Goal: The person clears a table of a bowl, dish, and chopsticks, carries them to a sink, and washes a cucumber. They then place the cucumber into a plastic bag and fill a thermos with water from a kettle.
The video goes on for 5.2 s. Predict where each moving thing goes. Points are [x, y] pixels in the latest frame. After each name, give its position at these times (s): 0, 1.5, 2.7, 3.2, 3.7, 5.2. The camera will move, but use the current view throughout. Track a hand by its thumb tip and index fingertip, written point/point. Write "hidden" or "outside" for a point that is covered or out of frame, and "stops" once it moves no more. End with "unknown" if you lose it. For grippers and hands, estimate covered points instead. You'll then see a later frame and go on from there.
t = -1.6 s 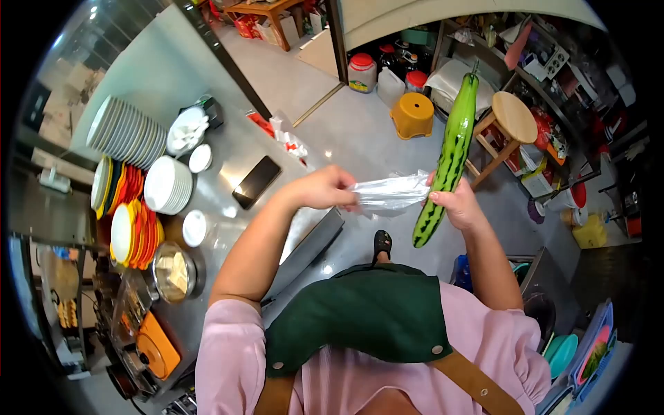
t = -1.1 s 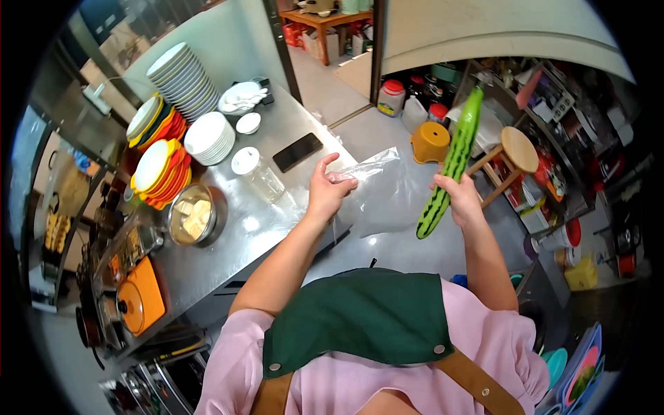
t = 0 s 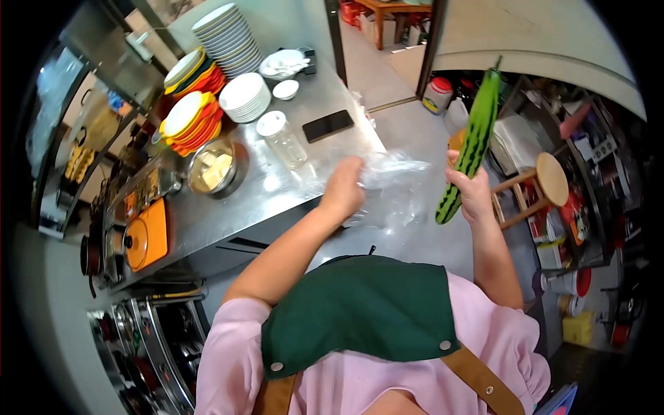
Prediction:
long green cucumber: [473, 145] [239, 194] [239, 194] [239, 194] hidden hidden
clear plastic bag: [388, 189] [223, 194] [259, 176] [259, 176] hidden hidden
clear mug with handle: [287, 146] [287, 146] [394, 107] [410, 81] [408, 29] outside
white mug lid: [272, 124] [272, 124] [387, 86] [404, 72] [396, 29] outside
left hand: [360, 184]/[367, 171] [189, 224]/[191, 230] [392, 87]/[382, 83] [409, 66]/[399, 63] [396, 22]/[389, 24] outside
right hand: [452, 172]/[457, 161] [219, 175]/[218, 175] [415, 103]/[419, 109] [421, 73]/[423, 79] [408, 25]/[410, 28] outside

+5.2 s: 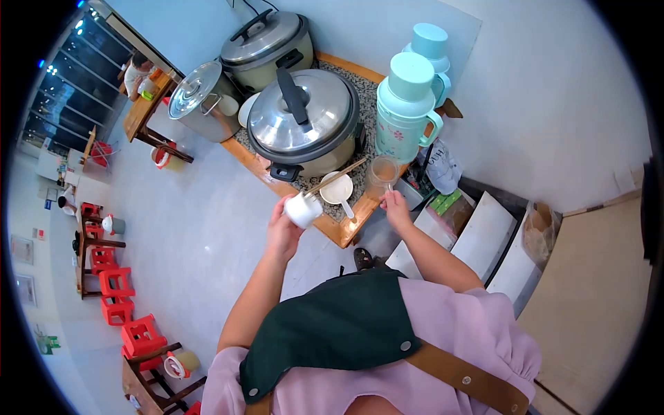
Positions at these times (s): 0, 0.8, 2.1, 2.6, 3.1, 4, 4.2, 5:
clear mug with handle: [382, 176] [369, 169] stops
white mug lid: [303, 210] [283, 189] stops
mint green floral thermos: [403, 122] [403, 122] [423, 227] [417, 246] [411, 239] [416, 212] [417, 206] [421, 207]
mint green thermos cap: [411, 75] [411, 75] [292, 175] [310, 211] [296, 208] stops
white thermos stopper: hidden hidden [417, 194] [426, 201] [387, 180] [295, 181] [287, 194] [270, 208]
left hand: [295, 208]/[293, 196] [287, 197]/[280, 197] [290, 200]/[268, 166] [320, 228]/[307, 210] [381, 189]/[392, 173] [287, 169]/[294, 178] [278, 191]/[281, 190] [261, 204]/[262, 203]
right hand: [387, 193]/[384, 199] [436, 130]/[449, 125] [452, 249]/[463, 247] [444, 264]/[456, 272] [427, 236]/[443, 226] unknown

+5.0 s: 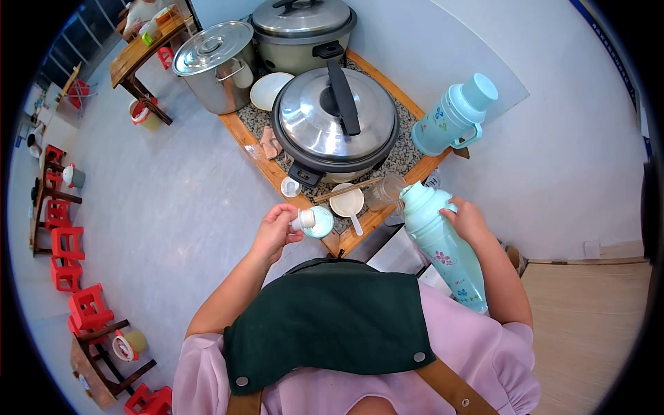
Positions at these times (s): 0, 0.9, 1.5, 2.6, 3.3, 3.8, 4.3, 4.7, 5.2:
clear mug with handle: [385, 191] [385, 191] [385, 191] [385, 191] [385, 191] [385, 191] [385, 191] [387, 191] [400, 212]
mint green floral thermos: [444, 245] [445, 245] [446, 245] [440, 235] [454, 171] [429, 141] [429, 153] stops
mint green thermos cap: [319, 221] [319, 221] [319, 221] hidden [325, 217] [326, 231] [465, 110] [464, 116] [464, 116]
white thermos stopper: [304, 219] [297, 228] [295, 232] [407, 175] [460, 116] [453, 102] hidden hidden hidden
left hand: [294, 213]/[295, 212] [289, 225]/[289, 222] [288, 228]/[287, 226] [403, 182]/[402, 166] [332, 228]/[325, 207] [332, 241]/[323, 212] [476, 135]/[483, 113] [249, 173]/[239, 166] [288, 193]/[274, 191]
right hand: [444, 212]/[452, 205] [444, 211]/[452, 203] [444, 211]/[453, 201] [455, 223]/[466, 222] [491, 156]/[489, 162] [470, 139]/[467, 142] [459, 180]/[460, 178] [395, 210]/[394, 211] [415, 229]/[419, 231]

